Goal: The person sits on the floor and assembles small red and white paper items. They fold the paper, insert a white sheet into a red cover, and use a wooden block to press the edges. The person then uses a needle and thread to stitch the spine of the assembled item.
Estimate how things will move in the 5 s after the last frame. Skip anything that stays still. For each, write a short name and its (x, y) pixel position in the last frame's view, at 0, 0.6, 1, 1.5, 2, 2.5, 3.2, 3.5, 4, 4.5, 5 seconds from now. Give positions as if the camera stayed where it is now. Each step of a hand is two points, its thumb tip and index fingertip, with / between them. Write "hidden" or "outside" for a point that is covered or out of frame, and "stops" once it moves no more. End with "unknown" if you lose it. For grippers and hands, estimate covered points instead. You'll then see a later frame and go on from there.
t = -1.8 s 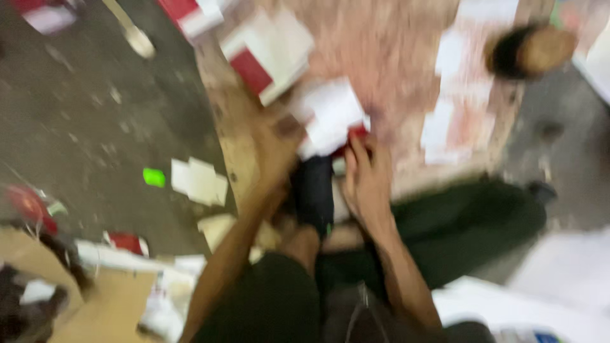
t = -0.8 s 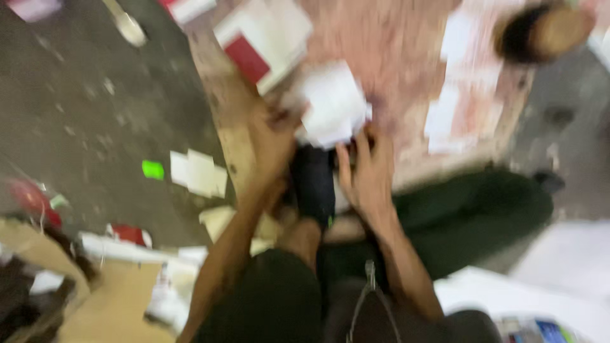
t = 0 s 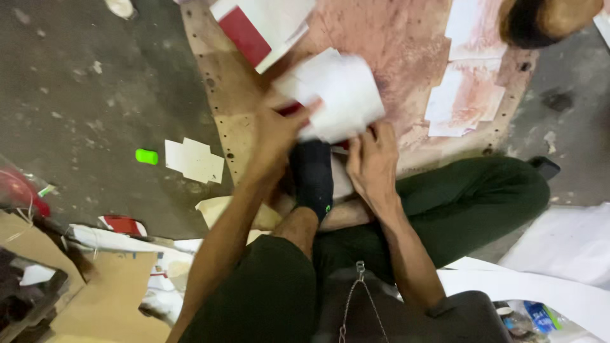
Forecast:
bunch of flat red and white paper blanks: (263, 25) (263, 25) (263, 25) (263, 25) (263, 25) (263, 25) (263, 25) (263, 25) (263, 25) (198, 44) (200, 116)
bunch of flat red and white paper blanks: (330, 97) (339, 125) (316, 91) (334, 90) (341, 125) (319, 91) (348, 133) (355, 127) hidden hidden hidden
left hand: (326, 115)/(315, 94) (326, 112)/(314, 99) (319, 110)/(307, 100) (330, 112)/(320, 99) (324, 121)/(317, 111) (316, 112)/(307, 107) (346, 131)/(335, 113) (337, 120)/(328, 106) (350, 134)/(350, 107) (284, 72)/(275, 56) (301, 105)/(297, 87)
right hand: (360, 149)/(362, 144) (360, 139)/(364, 122) (354, 151)/(359, 141) (356, 149)/(364, 132) (359, 144)/(364, 124) (353, 145)/(359, 130) (363, 136)/(366, 125) (366, 130)/(378, 123) (356, 126)/(362, 97) (307, 45)/(326, 24) (339, 110)/(339, 98)

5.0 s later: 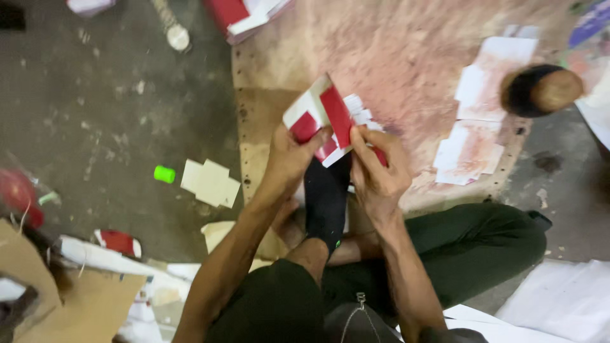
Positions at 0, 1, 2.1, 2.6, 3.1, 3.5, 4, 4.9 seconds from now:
bunch of flat red and white paper blanks: (319, 119) (359, 152) (360, 133) (360, 145) (373, 168) (359, 138) (365, 141) (350, 128)
left hand: (329, 126)/(325, 110) (325, 162)/(334, 137) (333, 160)/(332, 145) (319, 161)/(321, 135) (330, 156)/(329, 143) (331, 164)/(330, 149) (329, 154)/(326, 139) (329, 153)/(326, 138)
right hand: (364, 134)/(368, 124) (361, 171)/(384, 157) (378, 172)/(377, 161) (389, 173)/(401, 169) (380, 178)/(382, 162) (372, 184)/(373, 178) (373, 171)/(382, 157) (368, 176)/(375, 164)

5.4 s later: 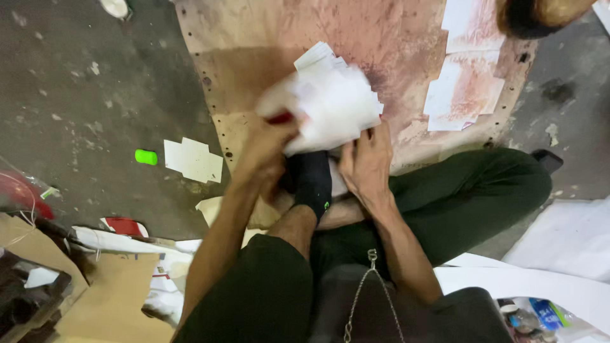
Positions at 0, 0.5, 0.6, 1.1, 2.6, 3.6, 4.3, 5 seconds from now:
bunch of flat red and white paper blanks: (322, 109) (329, 115) (327, 126) (315, 114) (297, 80) (302, 88) (314, 104) (327, 137)
left hand: (310, 128)/(307, 117) (316, 129)/(310, 120) (311, 123)/(306, 111) (312, 125)/(304, 106) (311, 115)/(300, 91) (306, 107)/(295, 87) (312, 122)/(300, 101) (317, 119)/(299, 98)
right hand: (347, 146)/(358, 126) (347, 141)/(359, 118) (346, 142)/(359, 121) (346, 139)/(355, 121) (343, 147)/(351, 127) (343, 152)/(354, 135) (343, 160)/(350, 143) (340, 152)/(349, 131)

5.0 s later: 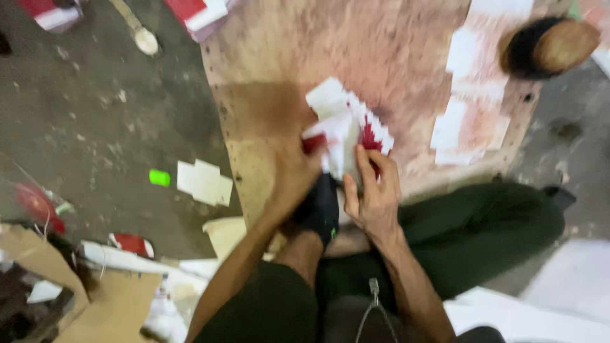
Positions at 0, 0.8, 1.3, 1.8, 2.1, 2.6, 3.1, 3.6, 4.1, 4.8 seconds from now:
stack of folded red and white paper covers: (360, 126) (360, 126) (360, 126) (360, 126) (360, 126) (360, 126) (313, 129) (329, 147) (320, 147) (315, 139)
bunch of flat red and white paper blanks: (332, 143) (333, 141) (339, 140) (326, 131) (333, 131) hidden hidden hidden hidden hidden
left hand: (321, 124)/(303, 103) (324, 129)/(310, 116) (327, 126)/(309, 109) (324, 131)/(309, 116) (328, 139)/(317, 122) (329, 131)/(329, 106) (346, 154)/(334, 104) (329, 158)/(345, 85) (306, 111)/(295, 88) (341, 136)/(343, 122)
right hand: (345, 159)/(355, 137) (348, 156)/(356, 142) (370, 139)/(381, 134) (341, 157)/(353, 140) (347, 149)/(351, 137) (360, 145)/(347, 112) (355, 127)/(387, 98) (356, 153)/(374, 123) (358, 139)/(381, 82) (365, 120)/(368, 105)

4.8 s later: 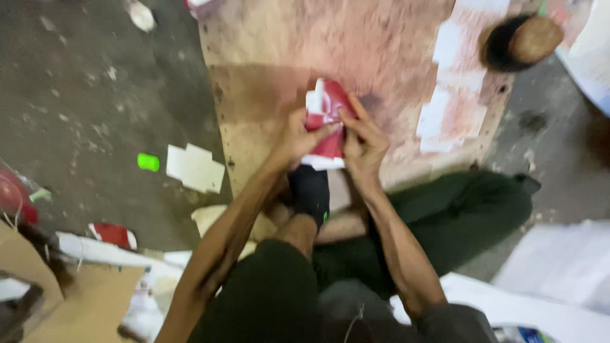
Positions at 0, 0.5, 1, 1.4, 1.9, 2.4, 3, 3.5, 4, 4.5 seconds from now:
stack of folded red and white paper covers: (328, 124) (366, 130) (367, 156) (368, 157) (345, 138) (317, 139) (298, 113) (334, 80) (319, 112) (322, 119)
left hand: (339, 133)/(341, 120) (360, 143)/(360, 90) (351, 163)/(351, 99) (332, 125)/(332, 112) (336, 146)/(332, 125) (318, 120)/(299, 100) (311, 121)/(295, 106) (329, 90)/(310, 61) (339, 97)/(325, 55) (326, 128)/(311, 78)
right hand: (360, 119)/(364, 105) (410, 141)/(397, 88) (352, 199)/(368, 125) (370, 145)/(393, 113) (365, 124)/(364, 105) (334, 74)/(339, 27) (343, 106)/(339, 93) (348, 104)/(387, 52) (350, 101)/(373, 53) (341, 128)/(372, 77)

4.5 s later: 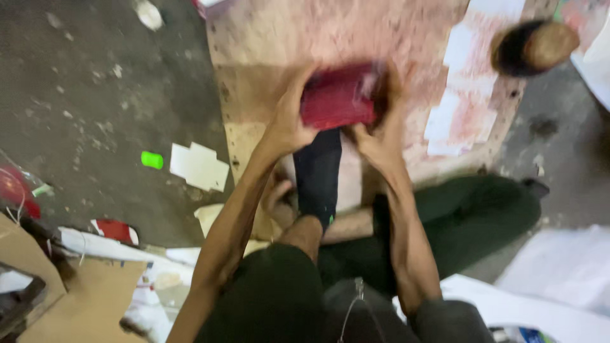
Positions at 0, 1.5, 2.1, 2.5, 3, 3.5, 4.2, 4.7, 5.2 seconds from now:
stack of folded red and white paper covers: (339, 95) (330, 82) (340, 95) (336, 103) (334, 89) (333, 91) (342, 84) (338, 98) (333, 100)
left hand: (334, 120)/(322, 69) (342, 124)/(319, 72) (317, 99)/(325, 87) (337, 110)/(320, 70) (332, 105)/(318, 68) (329, 101)/(313, 72) (336, 100)/(316, 57) (328, 95)/(332, 78) (327, 94)/(330, 83)
right hand: (348, 120)/(381, 70) (371, 118)/(380, 80) (315, 138)/(352, 71) (345, 132)/(367, 76) (339, 137)/(370, 106) (347, 122)/(362, 109) (343, 124)/(398, 87) (347, 127)/(356, 86) (337, 122)/(354, 78)

